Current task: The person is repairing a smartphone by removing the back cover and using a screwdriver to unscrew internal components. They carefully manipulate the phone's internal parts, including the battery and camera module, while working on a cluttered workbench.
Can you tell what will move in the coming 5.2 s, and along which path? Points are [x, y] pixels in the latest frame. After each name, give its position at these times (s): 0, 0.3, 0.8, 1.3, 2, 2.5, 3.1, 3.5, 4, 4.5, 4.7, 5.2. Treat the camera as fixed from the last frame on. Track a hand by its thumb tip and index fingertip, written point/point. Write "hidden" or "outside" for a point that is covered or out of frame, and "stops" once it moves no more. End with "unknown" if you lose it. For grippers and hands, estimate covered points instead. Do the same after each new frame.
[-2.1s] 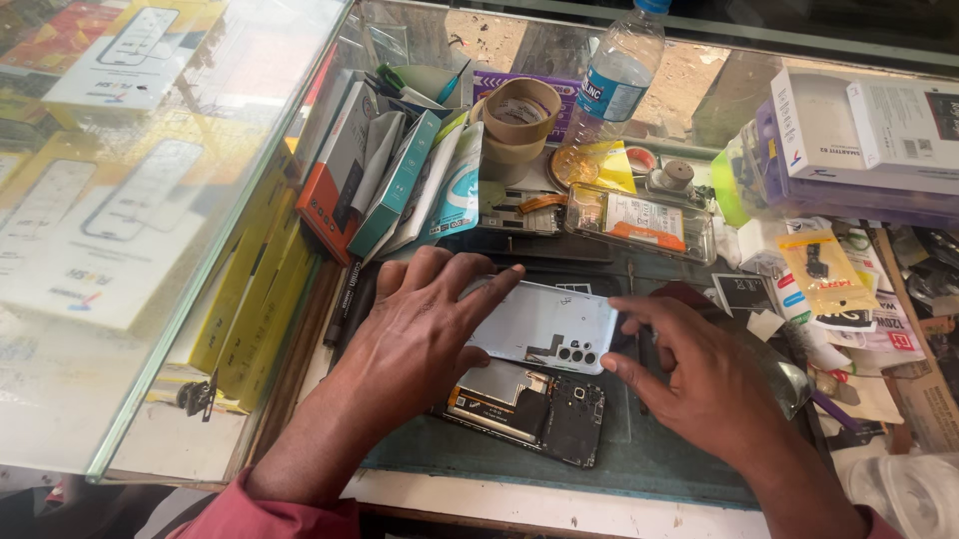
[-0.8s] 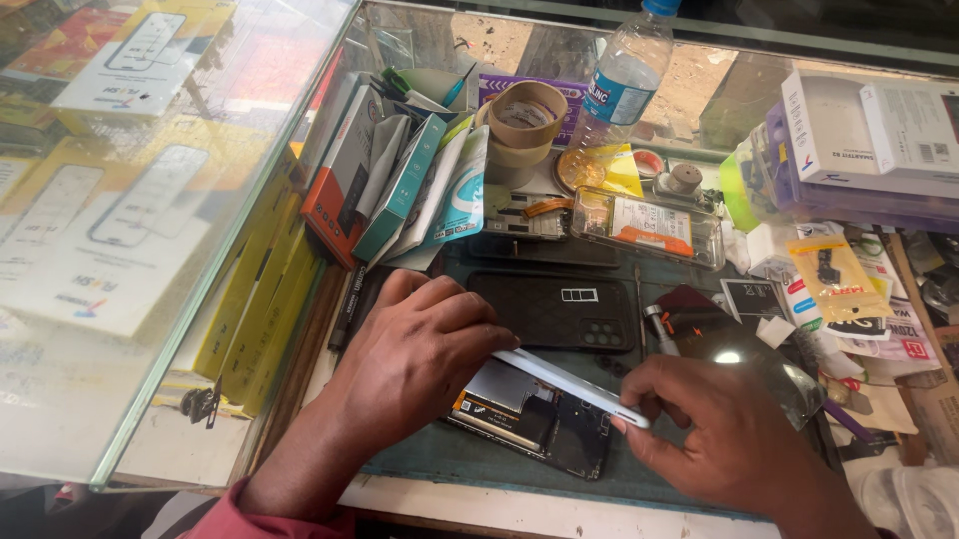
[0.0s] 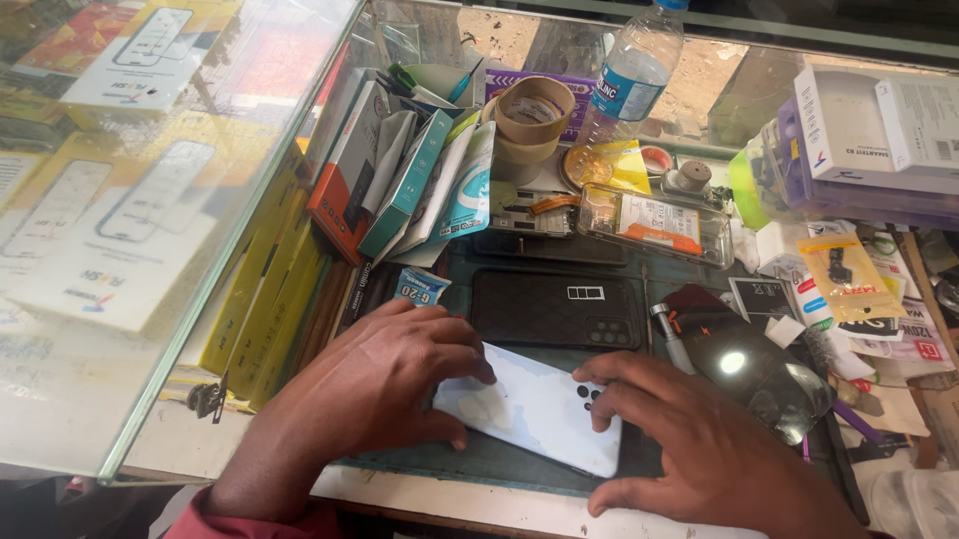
light blue phone back cover: [527, 404] [524, 406] [533, 413] [530, 414] [540, 429] [546, 382] [546, 335] [536, 339] [533, 330] stops
opened black smartphone body: [525, 425] [525, 425] [525, 425] [525, 425] [525, 425] [525, 425] [525, 425] [525, 425] [525, 425] [525, 425] [540, 432] [571, 429]
small black camera bracket: hidden hidden hidden hidden [626, 368] [639, 368] [694, 326] [592, 402] [582, 400] [574, 396] stops
left hand: [455, 441]/[480, 384] [479, 386]/[481, 365] [489, 463]/[542, 363] [485, 477]/[538, 367] [496, 484]/[534, 382] [530, 404]/[527, 358] [516, 358]/[518, 281] [513, 372]/[521, 294] [510, 376]/[517, 294] [532, 410]/[550, 371] [550, 463]/[558, 413] [559, 466]/[541, 427]
right hand: [594, 511]/[608, 430] [575, 480]/[591, 422] [570, 483]/[585, 404] [588, 424]/[595, 375] [633, 389]/[641, 357] [628, 381]/[643, 356] [700, 339]/[710, 311] [615, 425]/[610, 395] [607, 425]/[604, 396] [599, 420]/[591, 396] [602, 423]/[593, 397] [621, 423]/[602, 397]

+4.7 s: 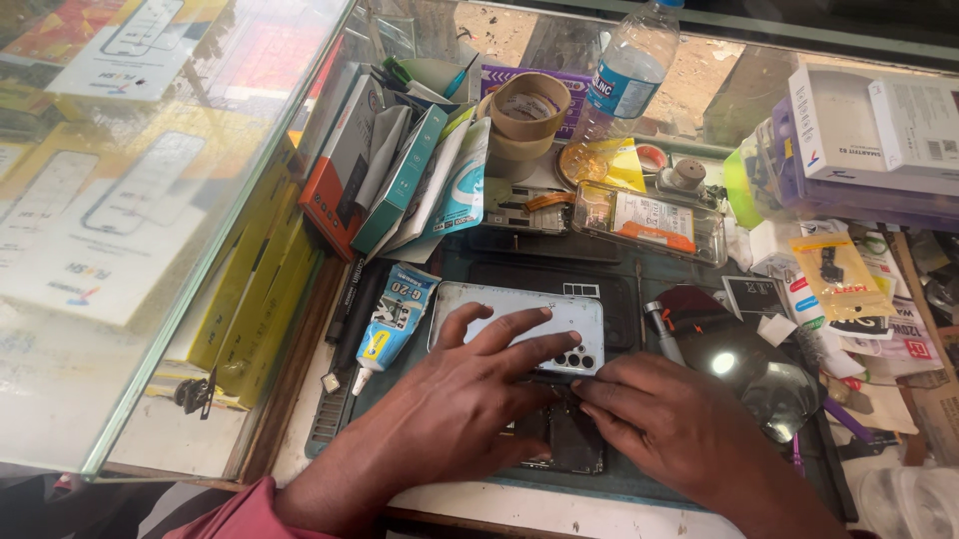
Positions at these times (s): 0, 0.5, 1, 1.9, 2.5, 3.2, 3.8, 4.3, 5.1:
opened black smartphone body: [527, 428] [557, 428] [572, 426] [578, 425] [581, 425] [572, 429] [579, 432] [572, 429] [461, 398]
small black camera bracket: [565, 392] [566, 392] [588, 394] [590, 386] [589, 390] [582, 393] [586, 393] [578, 393] hidden
left hand: [540, 460]/[549, 410] [548, 463]/[531, 424] [539, 423]/[551, 405] [539, 444]/[538, 431] [553, 434]/[562, 394] [542, 412]/[567, 396] [553, 441]/[567, 405] [548, 442]/[573, 401] [546, 459]/[558, 430]
right hand: [592, 420]/[584, 394] [612, 420]/[593, 394] [627, 425]/[616, 405] [633, 412]/[613, 387] [623, 414]/[611, 392] [613, 422]/[601, 403] [620, 431]/[612, 413] [622, 415]/[609, 399] [622, 440]/[611, 429]

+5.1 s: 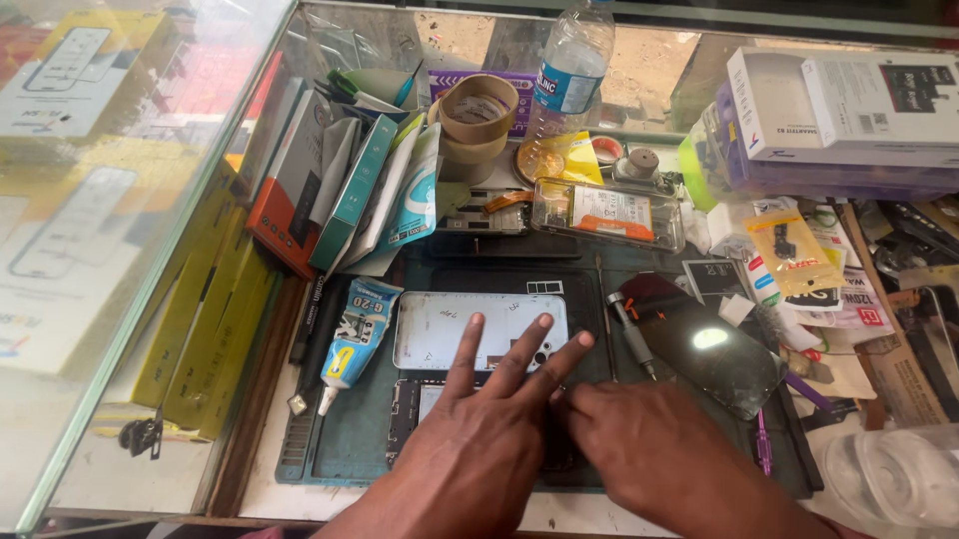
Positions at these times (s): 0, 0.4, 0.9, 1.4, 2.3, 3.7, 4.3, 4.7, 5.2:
opened black smartphone body: [426, 412] [547, 441] [546, 433] [550, 436] [540, 443] [549, 437] [554, 435] [549, 436] [545, 443]
left hand: [516, 465]/[528, 434] [525, 439]/[545, 418] [518, 459]/[513, 418] [526, 451]/[531, 415] [533, 493]/[512, 427] [532, 471]/[544, 413] [542, 473]/[541, 406] [533, 481]/[527, 424] [526, 477]/[534, 420]
right hand: [593, 438]/[583, 427] [595, 425]/[575, 418] [591, 412]/[573, 397] [591, 434]/[576, 421] [566, 422]/[553, 411] [573, 399]/[572, 391] [594, 402]/[581, 388] [591, 425]/[577, 412] [586, 433]/[582, 428]

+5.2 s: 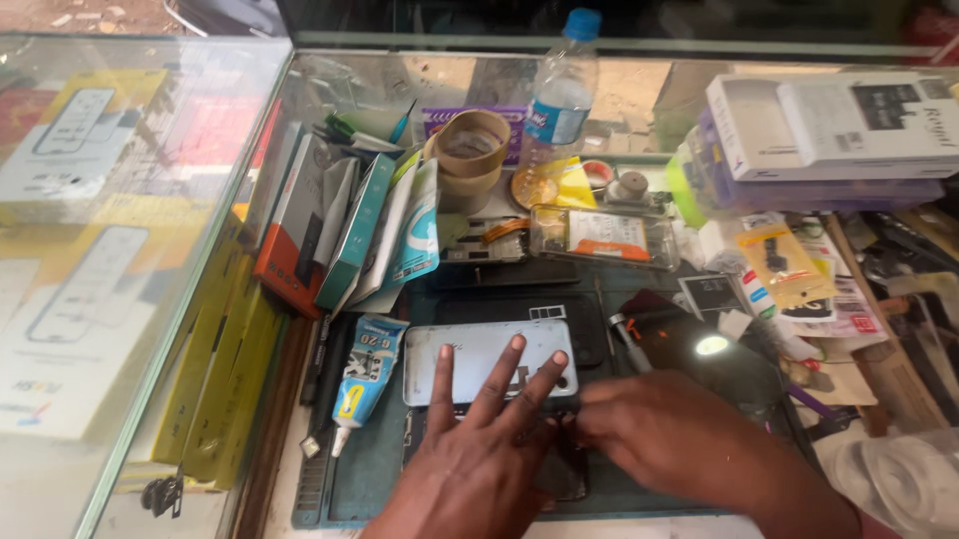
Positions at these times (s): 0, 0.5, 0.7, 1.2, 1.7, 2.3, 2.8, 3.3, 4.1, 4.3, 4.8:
opened black smartphone body: [557, 463] [548, 448] [537, 449] [539, 448] [544, 450] [536, 450] [541, 450] [545, 447] [488, 440] stops
gray precision screwdriver: [632, 350] [650, 360] [648, 359] [641, 334] [571, 379] [561, 385] [553, 402] [599, 371] [605, 380] [607, 381] [609, 366]
left hand: [541, 498]/[545, 439] [530, 528]/[536, 446] [532, 516]/[526, 441] [526, 526]/[522, 457] [524, 518]/[531, 436] [524, 531]/[539, 420] [527, 530]/[533, 413] [536, 535]/[526, 436] outside/[555, 425] outside/[558, 425] outside/[550, 415]
right hand: [597, 450]/[593, 445] [634, 344]/[660, 336] [634, 355]/[669, 354] [638, 355]/[656, 343] [565, 410]/[561, 309] [562, 414]/[562, 345] [558, 423]/[563, 366] [588, 394]/[607, 324] [591, 411]/[590, 341] [592, 408]/[592, 339] [591, 391]/[596, 329]

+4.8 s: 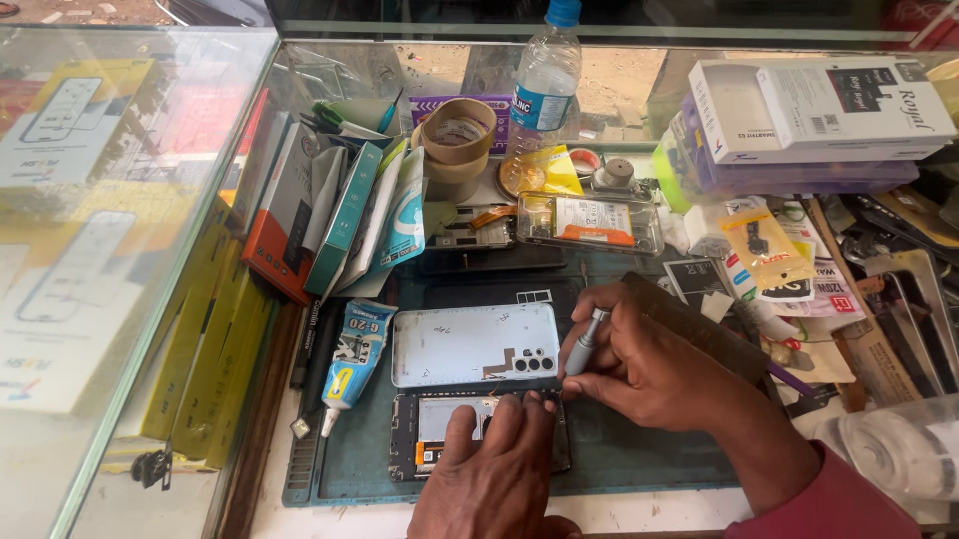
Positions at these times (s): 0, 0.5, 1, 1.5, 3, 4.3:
gray precision screwdriver: [583, 349] [580, 357] [581, 349] [565, 370] [556, 360] [569, 363]
left hand: outside/[536, 404] [565, 501]/[541, 406] [535, 465]/[539, 407] [541, 466]/[534, 409] [532, 467]/[529, 431] [548, 469]/[539, 430]
right hand: [575, 379]/[579, 317] [575, 388]/[573, 323] [575, 383]/[574, 317] [561, 396]/[562, 344] [544, 389]/[558, 330] [558, 397]/[566, 335]

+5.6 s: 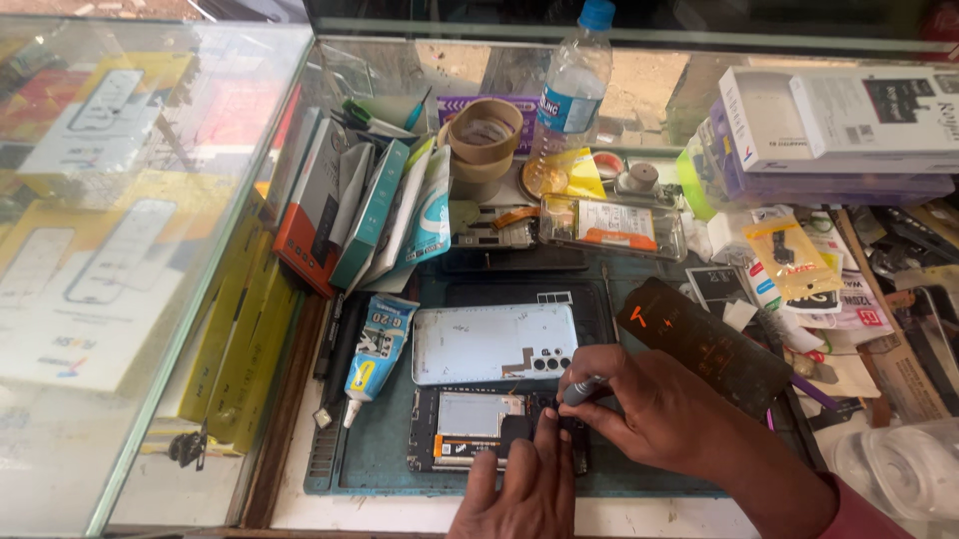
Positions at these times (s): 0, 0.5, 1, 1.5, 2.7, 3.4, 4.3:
gray precision screwdriver: [578, 392] [580, 378] [566, 399] [596, 372] [600, 373] [592, 384] [597, 363]
left hand: [556, 476]/[550, 435] [554, 481]/[553, 451] [566, 477]/[557, 446] [563, 485]/[553, 467] [556, 473]/[556, 416] stops
right hand: [570, 415]/[583, 369] [570, 407]/[584, 350] [558, 420]/[571, 377] [586, 406]/[591, 343] [591, 405]/[594, 340] [586, 415]/[594, 358] [587, 398]/[594, 333]

